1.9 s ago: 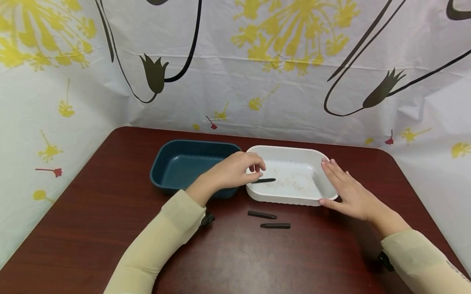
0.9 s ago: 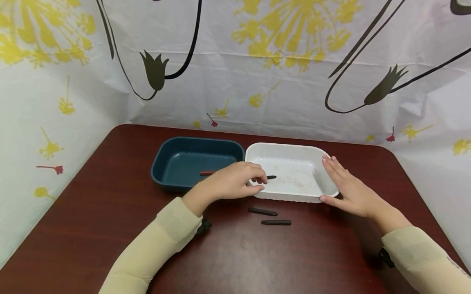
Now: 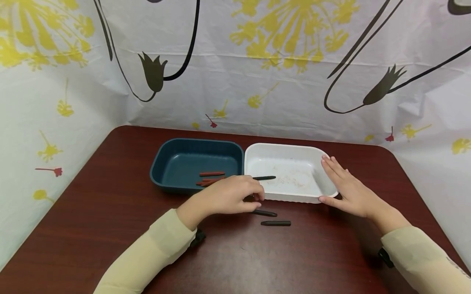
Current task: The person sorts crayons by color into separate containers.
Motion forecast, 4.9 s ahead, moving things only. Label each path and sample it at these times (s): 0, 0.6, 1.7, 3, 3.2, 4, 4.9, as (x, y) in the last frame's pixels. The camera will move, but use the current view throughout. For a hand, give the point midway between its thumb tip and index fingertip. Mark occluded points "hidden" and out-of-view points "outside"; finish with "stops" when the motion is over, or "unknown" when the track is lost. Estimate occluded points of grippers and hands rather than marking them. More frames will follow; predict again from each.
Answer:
black crayon: (263, 213) (263, 213) (262, 213) (263, 216) (263, 214) (266, 211) (267, 198)
left hand: (265, 204) (262, 210) (266, 219) (259, 217) (260, 216) (263, 213) (265, 201)

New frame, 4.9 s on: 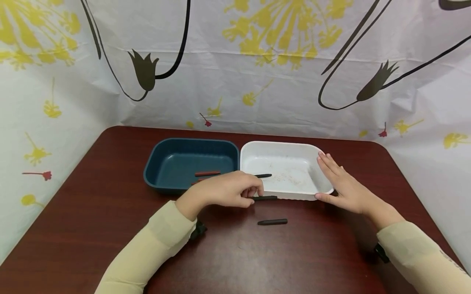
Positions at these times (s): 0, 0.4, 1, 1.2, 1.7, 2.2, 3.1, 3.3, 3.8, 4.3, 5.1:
black crayon: (263, 198) (263, 185) (270, 176) (270, 174) (268, 171) (263, 181) stops
left hand: (261, 200) (261, 188) (267, 181) (268, 178) (267, 175) (269, 172) (268, 183) (271, 188) (276, 198) (279, 206) (279, 219)

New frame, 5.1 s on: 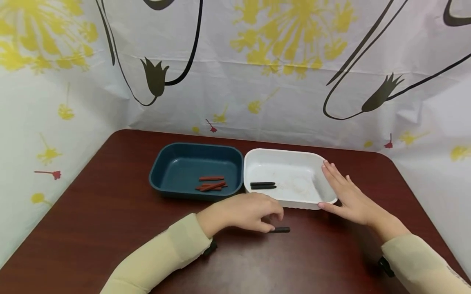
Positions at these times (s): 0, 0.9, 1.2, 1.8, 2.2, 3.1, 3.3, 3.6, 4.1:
left hand: (282, 226) (280, 232) (280, 231) (277, 233) (277, 232) (270, 232) (269, 232) (268, 231) (269, 223)

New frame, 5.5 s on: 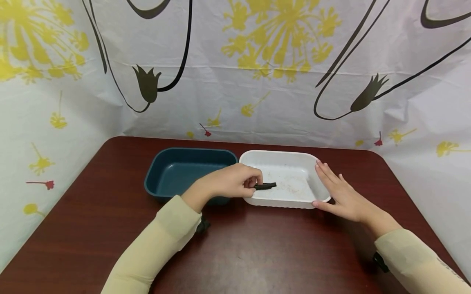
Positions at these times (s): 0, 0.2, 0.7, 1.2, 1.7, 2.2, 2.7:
black crayon: (264, 185) (264, 183) (263, 175) (263, 169) (261, 171) (256, 173) (256, 173)
left hand: (260, 189) (259, 185) (261, 179) (261, 174) (261, 173) (260, 175) (256, 181)

